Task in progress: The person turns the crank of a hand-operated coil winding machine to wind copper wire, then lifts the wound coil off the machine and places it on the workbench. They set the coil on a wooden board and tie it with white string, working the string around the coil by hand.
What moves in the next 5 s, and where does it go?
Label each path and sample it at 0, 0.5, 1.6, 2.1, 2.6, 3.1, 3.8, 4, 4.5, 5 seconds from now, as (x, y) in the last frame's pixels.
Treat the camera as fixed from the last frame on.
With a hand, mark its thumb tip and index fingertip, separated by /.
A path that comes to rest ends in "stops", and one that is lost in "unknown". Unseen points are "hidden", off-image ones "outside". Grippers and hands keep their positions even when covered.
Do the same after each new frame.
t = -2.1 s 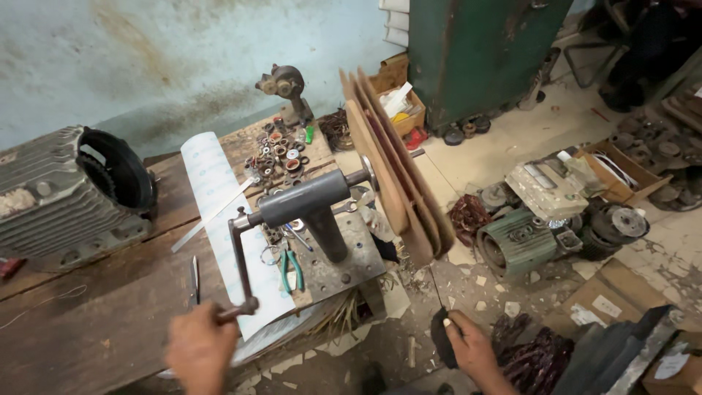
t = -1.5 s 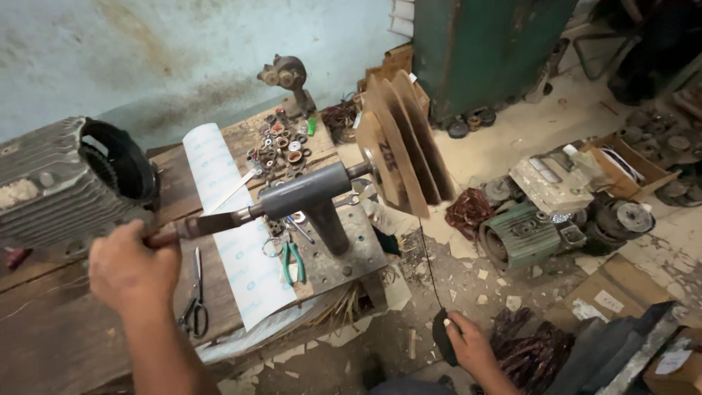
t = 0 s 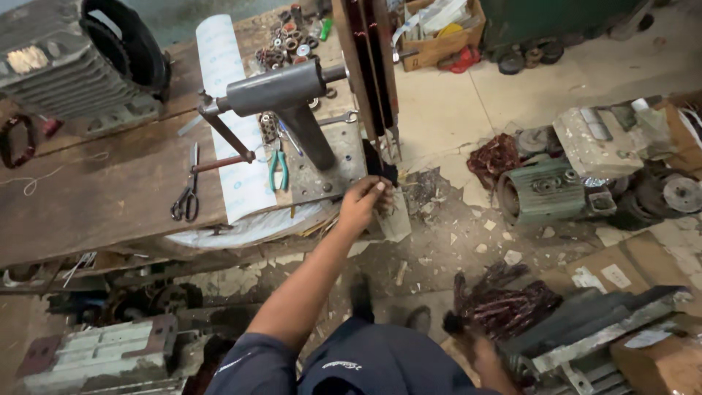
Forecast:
black cloth pad: (453, 324) (308, 224) (303, 179) stops
green-handled pliers: (278, 166) (278, 166) (353, 223) (416, 188) (414, 192) (414, 197) (437, 204) (443, 195) (429, 186) (425, 185)
copper wire strands: (389, 197) hidden (422, 192) (407, 201) (403, 207) (398, 182) (400, 185) (404, 183) (404, 189) (400, 188)
left hand: (382, 185)/(388, 185) (411, 200)/(415, 200) (411, 212)/(413, 209) (410, 212)/(413, 207) (398, 209)/(395, 197) (395, 184)/(396, 167) (398, 193)/(399, 171) (399, 195)/(401, 169) (402, 192)/(399, 178) (400, 196)/(400, 177)
right hand: (455, 318)/(454, 317) (345, 228)/(335, 219) (387, 227)/(369, 226) (415, 205)/(412, 200) (408, 208)/(411, 205) (408, 213)/(412, 210) (446, 224)/(451, 215) (453, 213)/(460, 206) (450, 205)/(459, 194) (445, 204)/(451, 189)

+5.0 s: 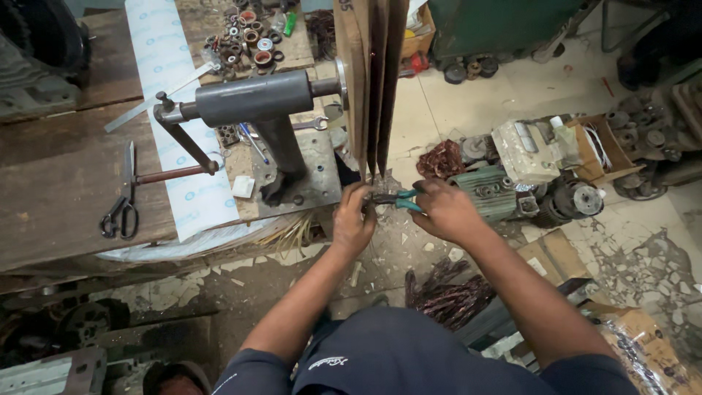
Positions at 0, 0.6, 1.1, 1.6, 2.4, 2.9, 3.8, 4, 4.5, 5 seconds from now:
green-handled pliers: (401, 200) (399, 197) (398, 197) (398, 196) (397, 197) (397, 198) (391, 214) (447, 178) (401, 254) (252, 191)
copper wire strands: (371, 200) (372, 197) (371, 198) (370, 198) (372, 197) (374, 197) (380, 190) (380, 193) (387, 196) (403, 210)
left hand: (370, 207)/(372, 188) (369, 206)/(371, 186) (370, 207)/(371, 186) (369, 210)/(369, 188) (368, 210)/(365, 186) (372, 207)/(371, 184) (382, 212)/(379, 186) (376, 207)/(379, 191) (384, 225)/(384, 200) (392, 243)/(392, 218)
right hand: (414, 215)/(419, 201) (411, 213)/(418, 201) (411, 212)/(417, 201) (409, 212)/(414, 199) (405, 211)/(416, 201) (402, 211)/(417, 198) (383, 223)/(384, 223) (435, 180)/(444, 177) (405, 268)/(402, 254) (271, 221)/(279, 192)

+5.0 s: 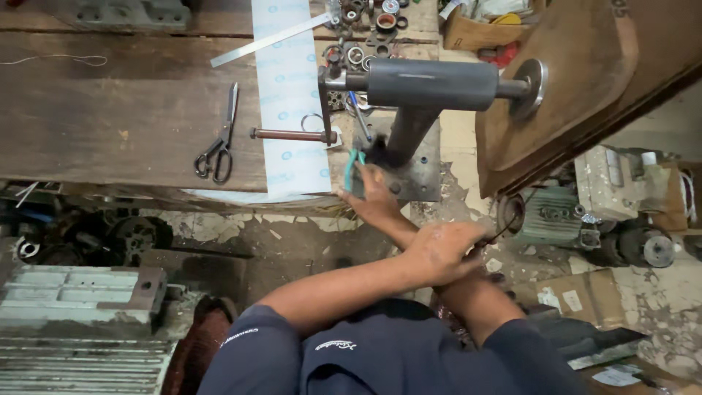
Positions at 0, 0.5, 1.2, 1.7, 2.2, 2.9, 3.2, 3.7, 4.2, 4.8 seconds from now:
wooden coil former with wound wire: (576, 88) (576, 88) (568, 93) (554, 99) (539, 106) (541, 91) stops
copper wire strands: (505, 227) (479, 222) (593, 79) outside outside outside outside outside outside outside
left hand: (480, 257)/(489, 232) (460, 260)/(468, 240) outside outside outside outside outside outside outside outside
right hand: (345, 195)/(358, 167) (498, 217)/(519, 193) (627, 122)/(640, 112) unknown

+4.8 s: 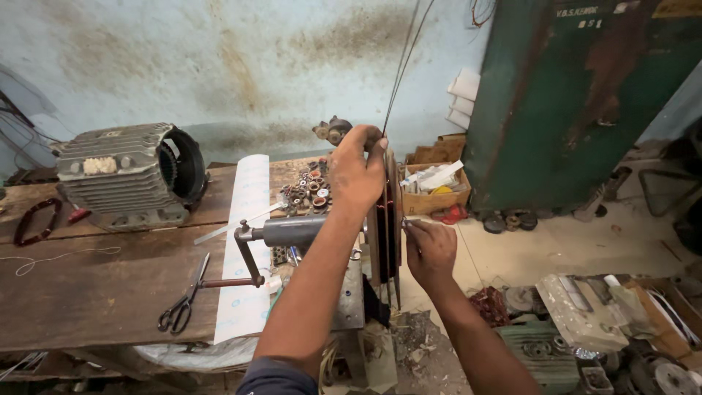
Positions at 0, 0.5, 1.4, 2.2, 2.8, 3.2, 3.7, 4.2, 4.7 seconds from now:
copper wire strands: (401, 68) (404, 68) (401, 67) (401, 61) (398, 68) (405, 72) (410, 73) stops
right hand: (410, 232)/(409, 225) (418, 203)/(426, 191) (513, 215)/(518, 210) (408, 174)/(406, 171) (507, 223)/(510, 216) (507, 196)/(513, 189) (429, 190)/(419, 180) (540, 269)/(545, 263) (453, 262)/(459, 274)

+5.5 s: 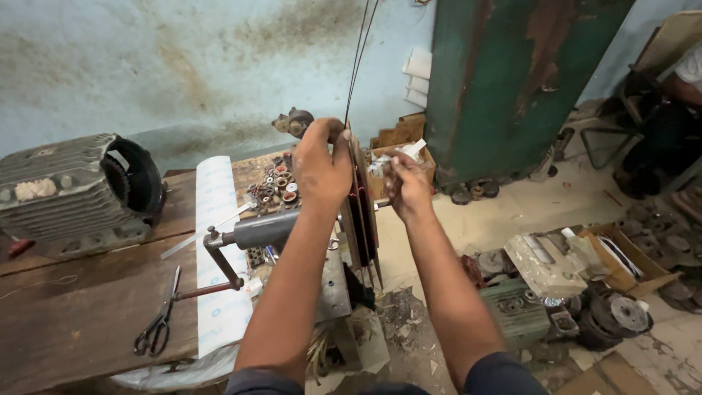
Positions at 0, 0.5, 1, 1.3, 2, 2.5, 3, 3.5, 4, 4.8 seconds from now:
copper wire strands: (359, 60) (354, 77) (366, 59) (368, 69) (329, 67) (350, 68) (363, 69) (344, 58) (342, 72) (322, 135)
left hand: (344, 132)/(338, 127) (343, 133)/(338, 129) (344, 135)/(340, 128) (348, 133)/(343, 126) (335, 111)/(331, 108) (351, 121)/(344, 116) (362, 109)/(359, 98) (355, 94)/(351, 93) (365, 100)/(362, 96) (317, 127)/(323, 124)
right hand: (396, 157)/(389, 151) (486, 164)/(481, 164) (436, 260)/(431, 252) (381, 167)/(371, 162) (368, 137)/(365, 133) (341, 104)/(334, 102) (347, 97)/(344, 94) (357, 123)/(356, 116) (360, 117)/(361, 107) (389, 129)/(389, 123)

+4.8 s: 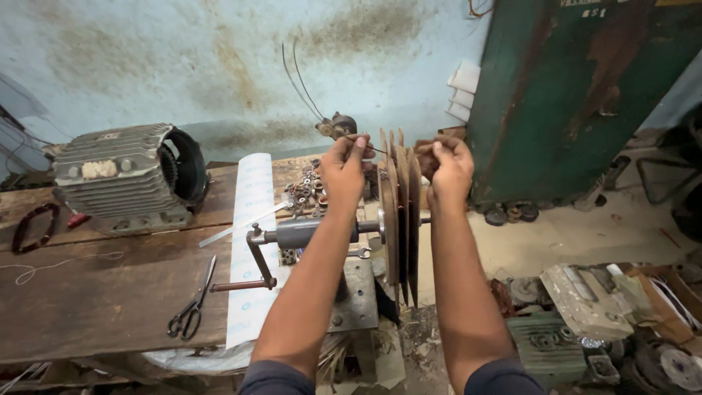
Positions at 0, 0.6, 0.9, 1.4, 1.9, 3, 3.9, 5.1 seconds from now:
copper wire strands: (367, 143) (405, 89) (405, 77) (431, 38) (425, 32) (401, 82) (434, 47) (428, 43)
left hand: (365, 135)/(371, 132) (420, 117)/(419, 110) (410, 115)/(413, 104) (414, 116)/(417, 106) (416, 110)/(420, 105) (392, 64)/(400, 60) (434, 83)/(441, 75) (417, 62)/(418, 52)
right hand: (436, 142)/(436, 136) (408, 121)/(407, 115) (411, 125)/(407, 120) (410, 109)/(409, 107) (410, 105)/(413, 100) (418, 100)/(413, 102) (416, 78)/(416, 68) (413, 78)/(402, 73)

